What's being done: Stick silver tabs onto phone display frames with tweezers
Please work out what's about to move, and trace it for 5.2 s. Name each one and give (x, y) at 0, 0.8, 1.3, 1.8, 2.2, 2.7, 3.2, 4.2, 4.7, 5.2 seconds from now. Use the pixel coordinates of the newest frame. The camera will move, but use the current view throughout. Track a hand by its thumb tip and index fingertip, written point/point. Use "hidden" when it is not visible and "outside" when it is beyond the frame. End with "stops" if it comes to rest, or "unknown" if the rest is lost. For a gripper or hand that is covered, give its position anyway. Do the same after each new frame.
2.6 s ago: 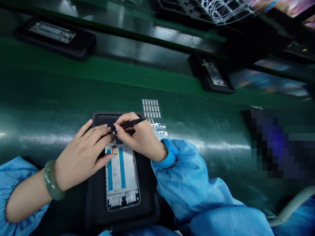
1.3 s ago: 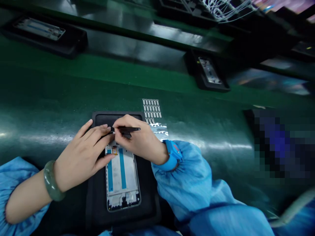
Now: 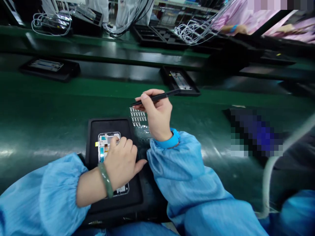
black tweezers: (155, 98) hidden hidden hidden hidden (167, 118) (157, 118) (162, 114) (134, 118) (122, 120)
black tray with phone display frame: (114, 164) (110, 79) (113, 69) stops
black tray with phone display frame: (180, 81) (180, 78) (168, 76) (125, 113) (108, 164) (111, 170) (114, 168) stops
small silver tab: hidden hidden hidden hidden hidden hidden hidden (144, 120) (112, 128) (103, 132)
left hand: (144, 159)/(132, 154) (103, 99)/(102, 94) (112, 102)/(110, 95) (89, 107)/(91, 100) (91, 122)/(94, 116) (90, 124)/(94, 121) (138, 143)/(141, 132) (141, 140)/(141, 129) (114, 131)/(111, 134) (98, 149)/(100, 139)
right hand: (141, 95)/(143, 95) (183, 94)/(183, 90) (163, 89)/(163, 85) (133, 140)/(128, 138) (118, 206)/(115, 200) (164, 111)/(155, 118) (149, 115)/(151, 116) (153, 111)/(154, 111) (120, 119)/(123, 116) (110, 121)/(112, 120)

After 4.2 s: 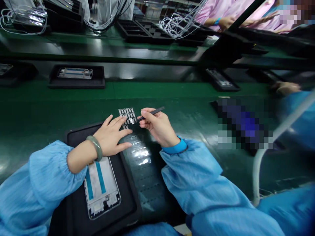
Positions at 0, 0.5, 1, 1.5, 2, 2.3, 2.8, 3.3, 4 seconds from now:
black tweezers: (149, 114) (117, 123) (107, 125) (105, 129) (105, 130) (105, 130) (105, 131) (105, 132) (106, 128)
small silver tab: (132, 121) (94, 137) (88, 140) (87, 143) (87, 143) (87, 143) (88, 143) (88, 143) hidden
left hand: (131, 143)/(131, 131) (98, 139)/(97, 142) (85, 159)/(87, 147) (85, 160)/(87, 152) (85, 160)/(88, 151) (85, 160)/(88, 152) (85, 160)/(87, 152) (85, 160)/(92, 150) (87, 160)/(92, 148)
right hand: (141, 112)/(141, 111) (102, 127)/(106, 122) (94, 128)/(98, 125) (91, 135)/(94, 133) (91, 136)/(94, 134) (92, 135)/(94, 134) (92, 135)/(94, 134) (92, 136)/(93, 134) (92, 133)/(94, 130)

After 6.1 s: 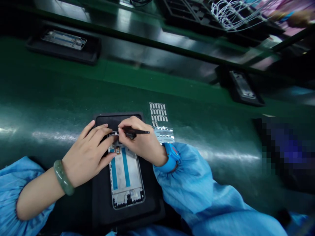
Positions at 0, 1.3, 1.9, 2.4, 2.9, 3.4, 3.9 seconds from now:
black tweezers: (132, 132) (129, 127) (133, 124) (145, 117) (138, 110) (193, 71) hidden
black tray with phone display frame: (127, 170) (127, 170) (127, 170) (127, 170) (124, 164) (155, 60) (135, 54)
black tray with phone display frame: (242, 86) (242, 86) (242, 86) (242, 86) (242, 86) (242, 86) (261, 72)
left hand: (114, 152)/(116, 138) (114, 152)/(117, 137) (112, 152)/(117, 138) (113, 149)/(117, 136) (108, 143)/(115, 131) (98, 130)/(97, 119) (100, 130)/(101, 120)
right hand: (122, 129)/(119, 128) (117, 128)/(115, 127) (122, 126)/(120, 124) (130, 121)/(127, 121) (135, 110)/(135, 107) (192, 74)/(194, 78) (230, 96)/(228, 94)

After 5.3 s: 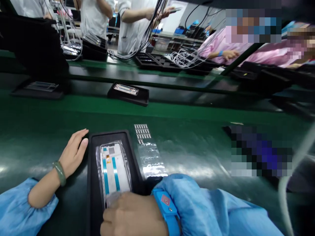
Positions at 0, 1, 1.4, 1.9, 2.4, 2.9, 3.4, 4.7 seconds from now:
black tweezers: hidden (155, 134) (156, 132) (129, 139) (122, 140) (123, 144) (123, 144) (124, 139)
black tray with phone display frame: (114, 178) (117, 188) stops
small silver tab: hidden (141, 143) (140, 141) (112, 151) (105, 152) (106, 154) (106, 154) hidden
left hand: (87, 142)/(89, 132) (144, 162)/(143, 150) (137, 154)/(137, 144) (110, 154)/(109, 157) (98, 173)/(103, 163) (98, 172)/(104, 163) (100, 176)/(103, 163) (105, 174)/(109, 160)
right hand: outside/(110, 235) (144, 133)/(149, 133) (148, 129)/(149, 132) (115, 142)/(120, 140) (108, 142)/(114, 144) (109, 145)/(114, 147) (109, 145)/(114, 147) (111, 140)/(113, 139)

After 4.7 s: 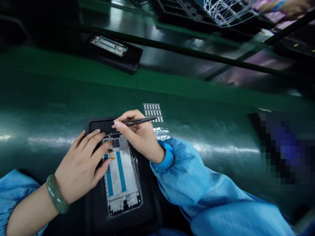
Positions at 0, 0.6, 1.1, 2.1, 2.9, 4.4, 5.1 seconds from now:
black tweezers: (135, 122) (129, 131) (130, 134) (127, 131) (121, 127) (125, 130) (122, 126)
right hand: (117, 123)/(120, 121) (115, 131)/(114, 129) (116, 132)/(113, 132) (113, 131)/(111, 131) (109, 129)/(107, 129) (111, 130)/(111, 131) (109, 130)/(109, 128)

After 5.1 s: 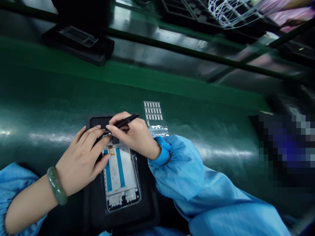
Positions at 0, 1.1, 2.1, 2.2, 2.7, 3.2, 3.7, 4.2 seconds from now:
black tweezers: (123, 123) (137, 114) (201, 88) (191, 104) (167, 116) (203, 110) (170, 121) (160, 129)
black tray with phone display frame: (121, 172) (122, 171) (184, 50) stops
clear sheet of silver tabs: (156, 124) (156, 124) (156, 124) (156, 124) (156, 124) (169, 135) (171, 138) (169, 140)
small silver tab: hidden hidden (148, 123) (148, 123) (148, 124) (177, 106) hidden hidden
left hand: (107, 154)/(111, 137) (107, 153)/(112, 140) (102, 143)/(108, 127) (103, 139)/(108, 124) (148, 128)/(148, 111) (149, 129)/(147, 107) (145, 122)/(146, 115) (145, 126)/(146, 121)
right hand: (110, 126)/(110, 125) (133, 115)/(132, 109) (193, 85)/(182, 87) (197, 91)/(178, 96) (159, 112)/(160, 111) (207, 102)/(190, 106) (163, 124)/(163, 112) (155, 131)/(153, 121)

